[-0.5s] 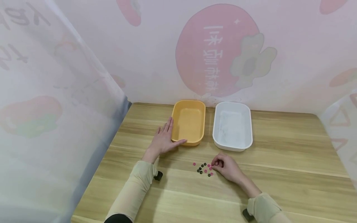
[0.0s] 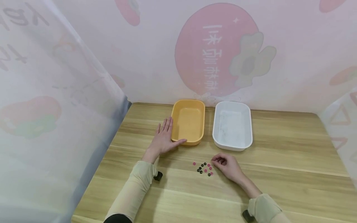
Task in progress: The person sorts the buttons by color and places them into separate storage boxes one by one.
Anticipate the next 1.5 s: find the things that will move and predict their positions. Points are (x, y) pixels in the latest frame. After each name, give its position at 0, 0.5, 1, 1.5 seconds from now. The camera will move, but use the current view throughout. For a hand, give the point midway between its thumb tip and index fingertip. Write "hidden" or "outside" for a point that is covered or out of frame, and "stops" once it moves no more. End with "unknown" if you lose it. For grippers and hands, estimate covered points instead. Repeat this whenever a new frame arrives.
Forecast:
pink button: (212, 163) (214, 160) (217, 150) (218, 147)
right hand: (205, 161) (205, 160) (208, 150) (208, 147)

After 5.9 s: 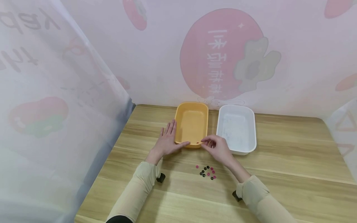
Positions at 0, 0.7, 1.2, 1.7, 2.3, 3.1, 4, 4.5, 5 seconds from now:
pink button: (212, 168) (212, 168) (212, 168) (212, 168) (212, 168) hidden (214, 158) (213, 157) (216, 150)
right hand: (195, 144) (205, 162) (204, 169) (206, 170) (207, 166) (203, 170) (206, 159) (203, 157) (207, 149)

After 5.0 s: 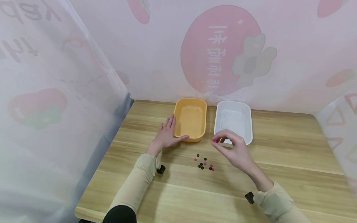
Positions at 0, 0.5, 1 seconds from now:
pink button: (215, 141) (210, 133) (204, 130)
right hand: (206, 141) (201, 134) (196, 129)

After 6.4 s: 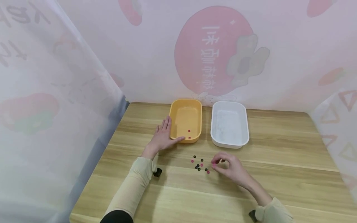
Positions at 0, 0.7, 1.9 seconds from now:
pink button: (214, 165) (217, 152) (202, 130)
right hand: (205, 165) (208, 152) (194, 130)

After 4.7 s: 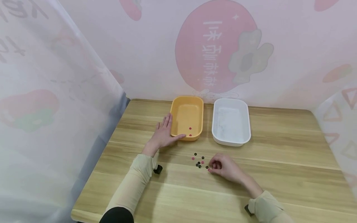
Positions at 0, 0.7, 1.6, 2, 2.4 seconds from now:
pink button: (209, 170) (210, 168) (212, 164) (216, 159) (226, 146)
right hand: (202, 169) (201, 169) (204, 165) (208, 159) (217, 147)

